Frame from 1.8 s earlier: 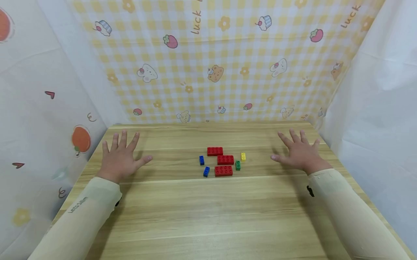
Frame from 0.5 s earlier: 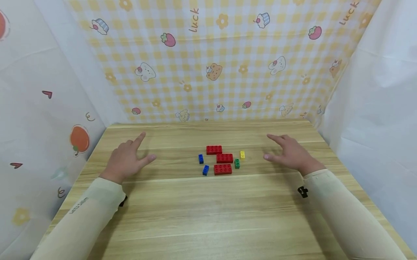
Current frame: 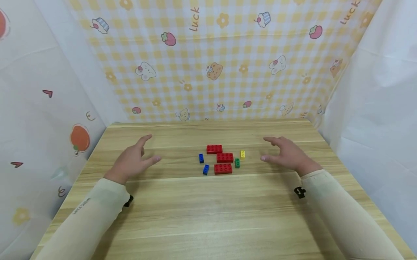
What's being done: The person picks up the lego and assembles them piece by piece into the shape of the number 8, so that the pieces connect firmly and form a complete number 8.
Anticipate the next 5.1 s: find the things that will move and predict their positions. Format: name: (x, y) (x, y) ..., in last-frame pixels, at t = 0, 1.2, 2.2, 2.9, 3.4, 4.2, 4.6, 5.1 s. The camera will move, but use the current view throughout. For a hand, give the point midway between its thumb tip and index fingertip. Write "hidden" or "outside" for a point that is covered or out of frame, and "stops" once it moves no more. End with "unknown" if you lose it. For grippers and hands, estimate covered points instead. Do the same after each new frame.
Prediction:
left hand: (152, 146) (171, 152) (187, 159) (194, 161) (196, 162) (201, 164) (203, 165) (205, 167)
right hand: (261, 148) (249, 155) (236, 162) (231, 165) (228, 167) stops

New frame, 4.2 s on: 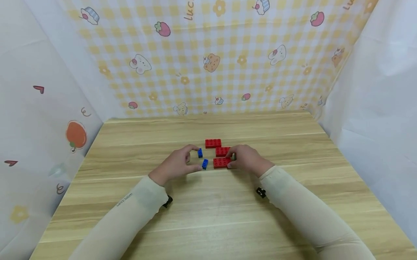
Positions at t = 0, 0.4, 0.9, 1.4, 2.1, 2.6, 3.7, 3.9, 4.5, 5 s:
small blue lego brick: (205, 164) (205, 164) (205, 164) (205, 164) (206, 163) (205, 163) (206, 161) (207, 160) (210, 160) (213, 159)
left hand: (199, 159) (201, 160) (203, 163) (204, 164) (204, 165) (203, 165) (204, 162) (205, 162) (207, 160) (211, 160)

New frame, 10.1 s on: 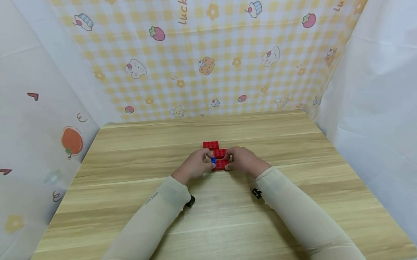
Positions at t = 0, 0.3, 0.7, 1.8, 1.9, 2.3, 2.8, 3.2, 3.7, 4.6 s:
right hand: (224, 166) (224, 166) (224, 166) (230, 158) (231, 157) (234, 153) (235, 149) stops

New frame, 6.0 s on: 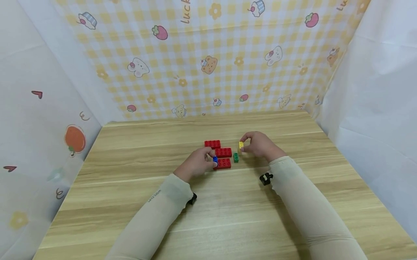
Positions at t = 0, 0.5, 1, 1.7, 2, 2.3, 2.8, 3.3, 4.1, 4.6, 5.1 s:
small yellow lego brick: (241, 145) (240, 144) (240, 145) (238, 146) (238, 146) (237, 148) (235, 152) (232, 154) (230, 157) stops
right hand: (239, 147) (238, 146) (238, 146) (236, 148) (236, 149) (235, 150) (233, 153) (230, 155) (228, 159) stops

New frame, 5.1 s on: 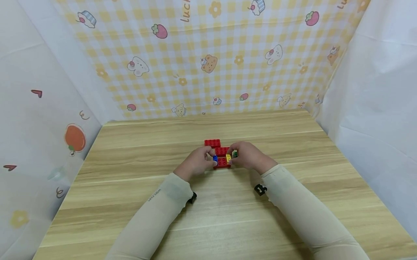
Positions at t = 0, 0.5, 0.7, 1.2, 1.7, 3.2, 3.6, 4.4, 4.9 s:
right hand: (227, 160) (227, 160) (227, 160) (227, 160) (227, 160) (226, 155) (228, 147) (226, 149) (226, 150)

